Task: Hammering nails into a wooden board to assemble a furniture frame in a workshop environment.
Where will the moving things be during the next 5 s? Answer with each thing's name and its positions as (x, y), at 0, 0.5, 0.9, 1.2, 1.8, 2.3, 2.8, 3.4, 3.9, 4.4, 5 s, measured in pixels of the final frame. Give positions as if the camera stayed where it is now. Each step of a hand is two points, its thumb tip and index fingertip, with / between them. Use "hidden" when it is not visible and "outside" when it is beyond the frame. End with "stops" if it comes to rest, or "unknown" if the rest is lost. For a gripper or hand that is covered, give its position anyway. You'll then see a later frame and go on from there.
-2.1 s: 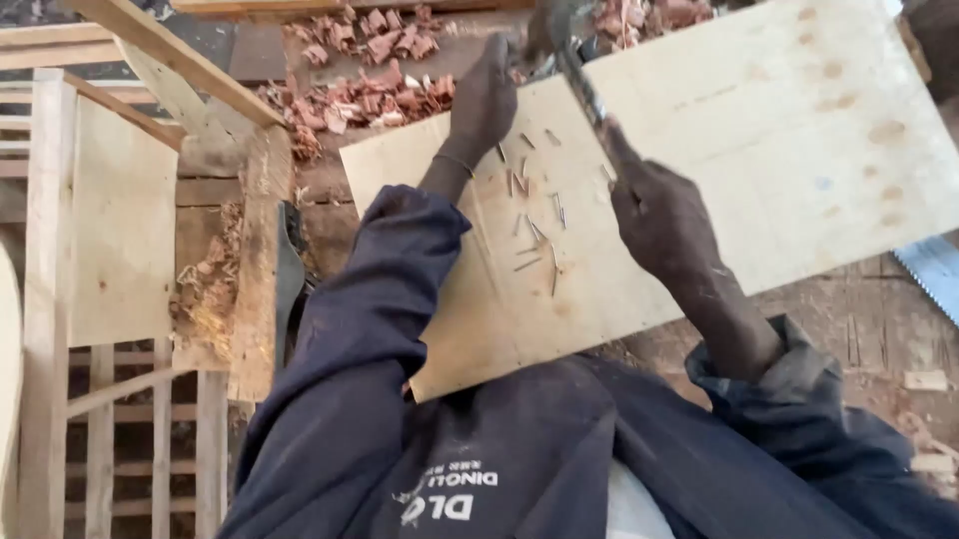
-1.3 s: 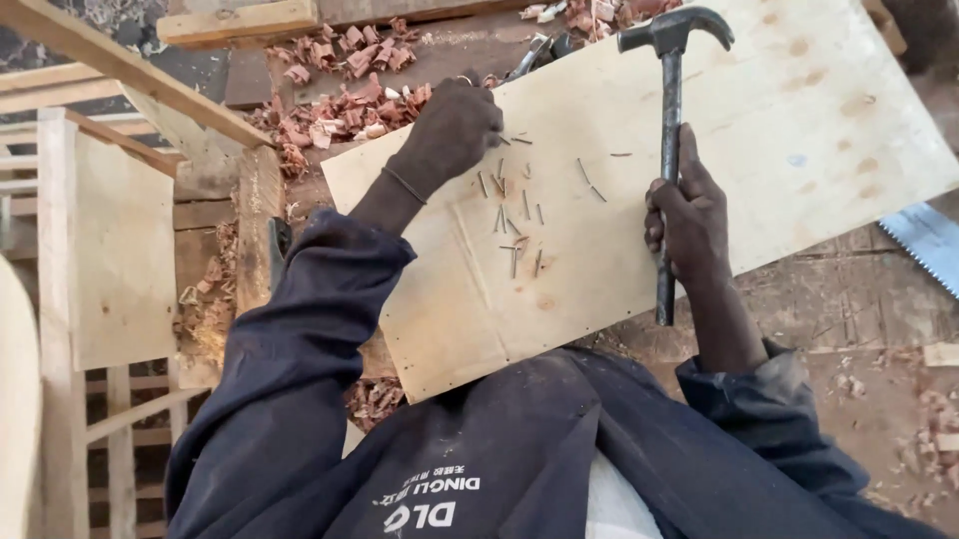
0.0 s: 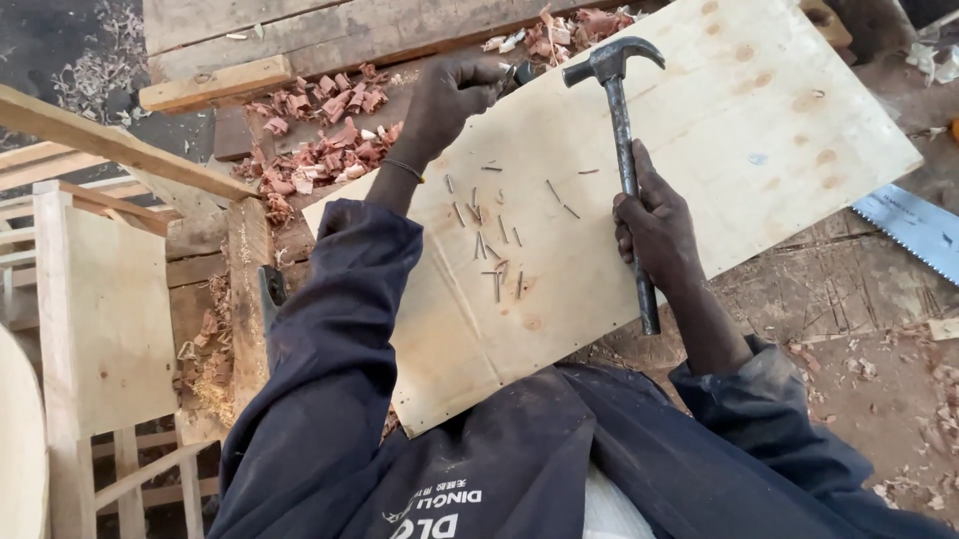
metal claw hammer: (623, 150) (619, 150) (600, 137) (582, 131) (579, 98) (593, 98) (601, 104) (580, 102) (631, 127) (657, 138) (660, 144)
small steel nail: (499, 85) (511, 83) (520, 89) (521, 89) (520, 90) (517, 95) hidden hidden hidden hidden hidden
left hand: (494, 92)/(509, 81) (509, 84)/(508, 82) (516, 89)/(514, 99) (516, 90)/(518, 99) (516, 95)/(519, 95) (496, 90)/(516, 78) (494, 96)/(516, 81) (488, 92)/(512, 66) (555, 147)/(551, 144) (501, 140)/(496, 142) (503, 101)/(484, 114)
right hand: (622, 203)/(635, 141) (618, 202)/(633, 143) (610, 204)/(620, 147) (599, 197)/(600, 140) (593, 166)/(604, 98) (601, 151)/(610, 86) (606, 155)/(615, 90) (602, 169)/(592, 104) (635, 178)/(646, 120) (652, 173)/(667, 112) (653, 169)/(669, 112)

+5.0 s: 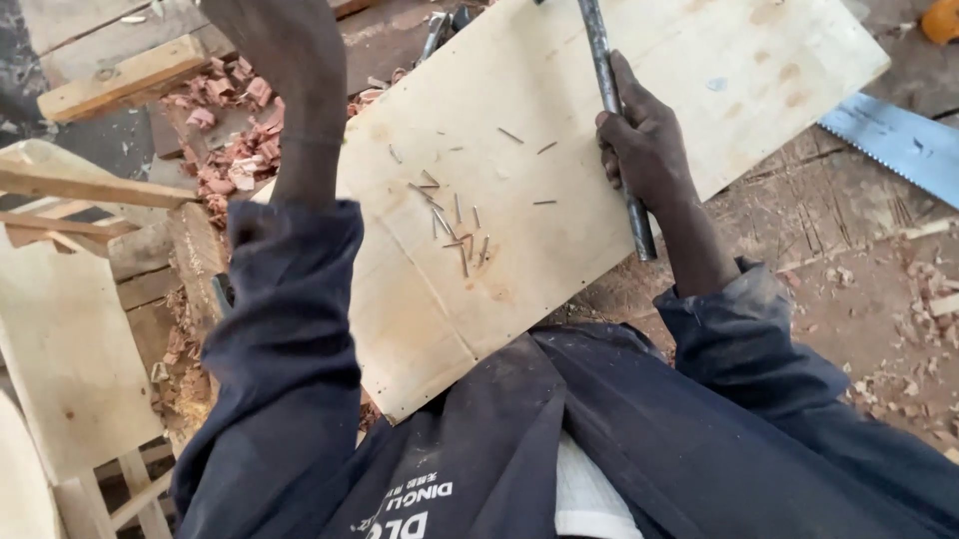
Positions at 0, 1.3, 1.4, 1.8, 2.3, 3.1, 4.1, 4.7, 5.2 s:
metal claw hammer: (608, 90) (609, 63) (604, 63) (577, 43) (559, 40) outside (597, 85) (618, 68) (627, 73)
left hand: (436, 60)/(417, 77) (495, 1)/outside (495, 0)/outside outside (495, 7)/outside (465, 11)/outside (429, 103)/(428, 101) (441, 183)/(441, 188) (493, 169)/(472, 127)
right hand: (603, 119)/(615, 51) (607, 119)/(620, 51) (604, 117)/(616, 49) (593, 115)/(597, 35) (579, 106)/(570, 27) (599, 69)/outside (609, 139)/(613, 73) (628, 127)/(628, 70) (631, 121)/(631, 63)

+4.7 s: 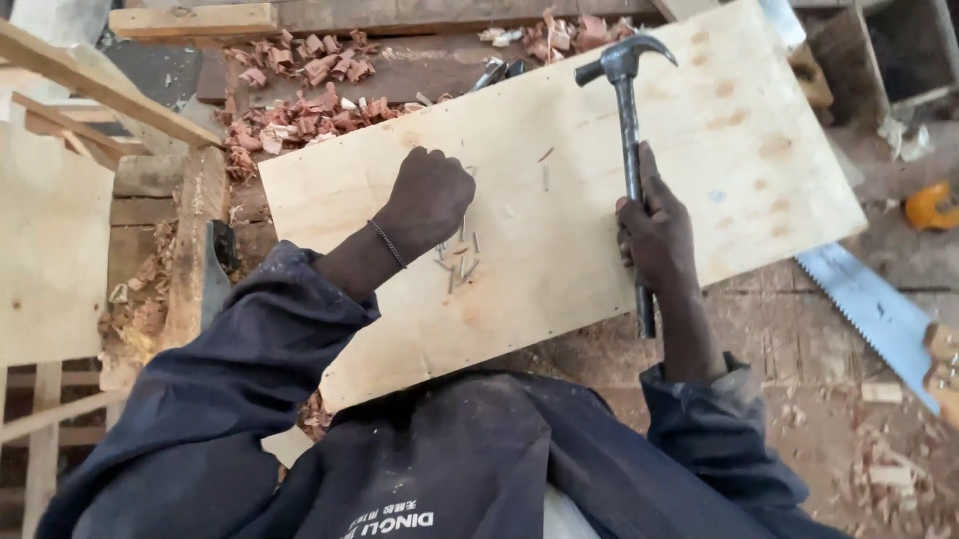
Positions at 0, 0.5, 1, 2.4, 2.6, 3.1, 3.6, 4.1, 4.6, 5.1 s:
metal claw hammer: (631, 150) (637, 156) (638, 158) (701, 171) (694, 166) (705, 80) (710, 61) (742, 55) (718, 46) (679, 125)
small steel nail: hidden (497, 187) (499, 207) (583, 32) (591, 34) (603, 45) (597, 49) (594, 60) hidden hidden
left hand: (448, 199)/(447, 204) (496, 199)/(489, 158) (492, 214)/(502, 200) (590, 36)/(580, 44) (592, 45)/(599, 18) (601, 49)/(603, 34) (589, 52)/(600, 18) (568, 40)/(586, 20) (566, 38)/(593, 11) (532, 78)/(520, 84)
right hand: (625, 202)/(639, 154) (629, 198)/(643, 150) (629, 198)/(648, 149) (695, 215)/(711, 156) (688, 210)/(708, 154) (701, 144)/(724, 72) (708, 120)/(734, 38) (727, 99)/(771, 15) (702, 118)/(741, 45) (687, 180)/(695, 117)

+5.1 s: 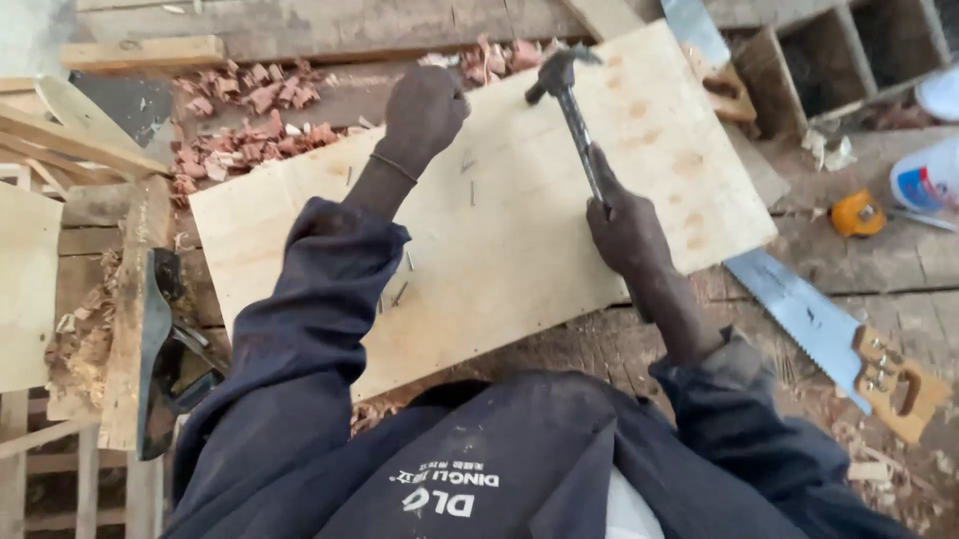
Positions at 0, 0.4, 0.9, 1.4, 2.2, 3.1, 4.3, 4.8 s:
metal claw hammer: (584, 150) (600, 147) (635, 144) (627, 140) (644, 77) (627, 72) (645, 166) (652, 155)
left hand: (455, 104)/(442, 111) (470, 126)/(471, 129) (551, 54)/(548, 23) (555, 54)/(554, 42) (544, 53)/(543, 45) (521, 49)/(538, 12) (401, 242)/(396, 240) (441, 244)/(438, 250)
right hand: (596, 202)/(598, 142) (602, 199)/(608, 146) (626, 191)/(649, 134) (617, 184)/(638, 132) (638, 132)/(665, 54) (622, 133)/(642, 61) (639, 196)/(657, 139) (648, 192)/(656, 157)

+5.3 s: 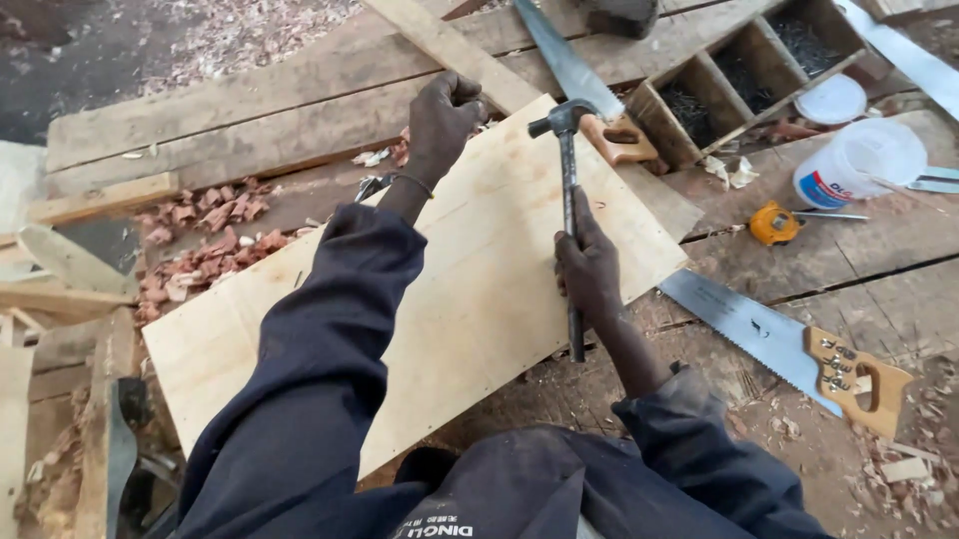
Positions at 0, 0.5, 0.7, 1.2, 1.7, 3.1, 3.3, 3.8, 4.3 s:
metal claw hammer: (569, 198) (559, 194) (549, 175) (530, 162) (528, 161) (561, 219) (564, 222) (571, 217) (613, 218)
small steel nail: (482, 105) (493, 122) (491, 123) (486, 126) hidden hidden hidden hidden hidden
left hand: (480, 109)/(479, 93) (490, 124)/(491, 114) (487, 126)/(491, 116) (485, 132)/(486, 114) (474, 127)/(464, 97) (313, 287)/(309, 284) (315, 359)/(318, 366) (344, 347)/(348, 346) (471, 235)/(483, 240)
right hand: (561, 237)/(578, 187) (554, 234)/(567, 186) (547, 216)/(559, 168) (540, 203)/(537, 152) (538, 202)/(536, 147) (573, 261)/(570, 209) (573, 260)/(574, 209) (578, 252)/(573, 221) (603, 253)/(618, 213)

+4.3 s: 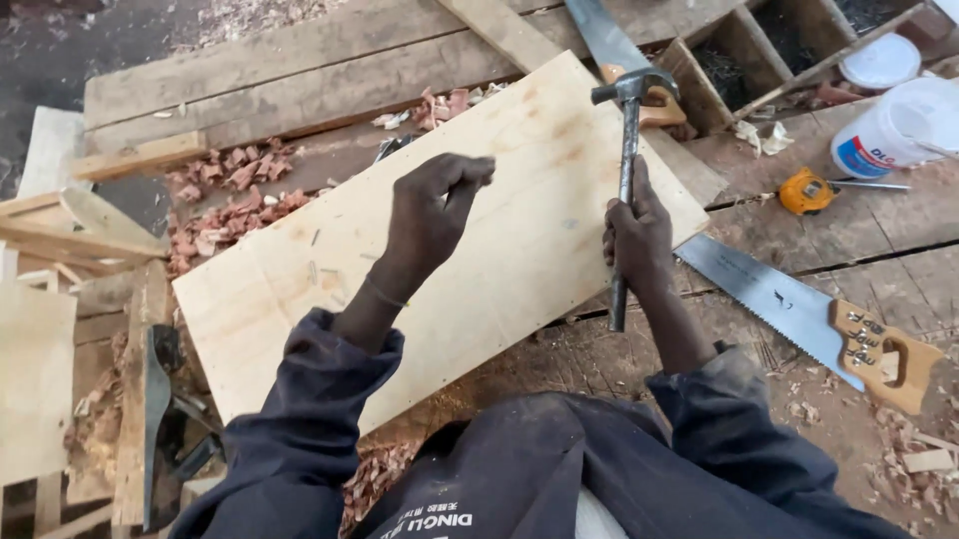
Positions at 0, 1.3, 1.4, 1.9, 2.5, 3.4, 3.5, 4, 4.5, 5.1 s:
metal claw hammer: (628, 168) (614, 125) (610, 107) (587, 81) (589, 57) (592, 88) (595, 43) (561, 28) outside outside
small steel nail: (489, 168) (545, 55) (545, 55) (544, 63) hidden hidden hidden hidden hidden hidden
left hand: (482, 174)/(494, 179) (545, 57)/(546, 54) (545, 56)/(546, 53) (542, 65)/(536, 45) (516, 72)/(528, 37) (517, 75)/(528, 37) (518, 72)/(528, 35) (516, 67)/(524, 26) (517, 76)/(517, 23) (528, 69)/(537, 38)
right hand: (616, 203)/(633, 164) (608, 168)/(627, 118) (607, 154)/(625, 101) (594, 123)/(594, 72) (597, 100)/(602, 37) (604, 92)/(576, 105) (606, 61)/(600, 64) outside outside outside

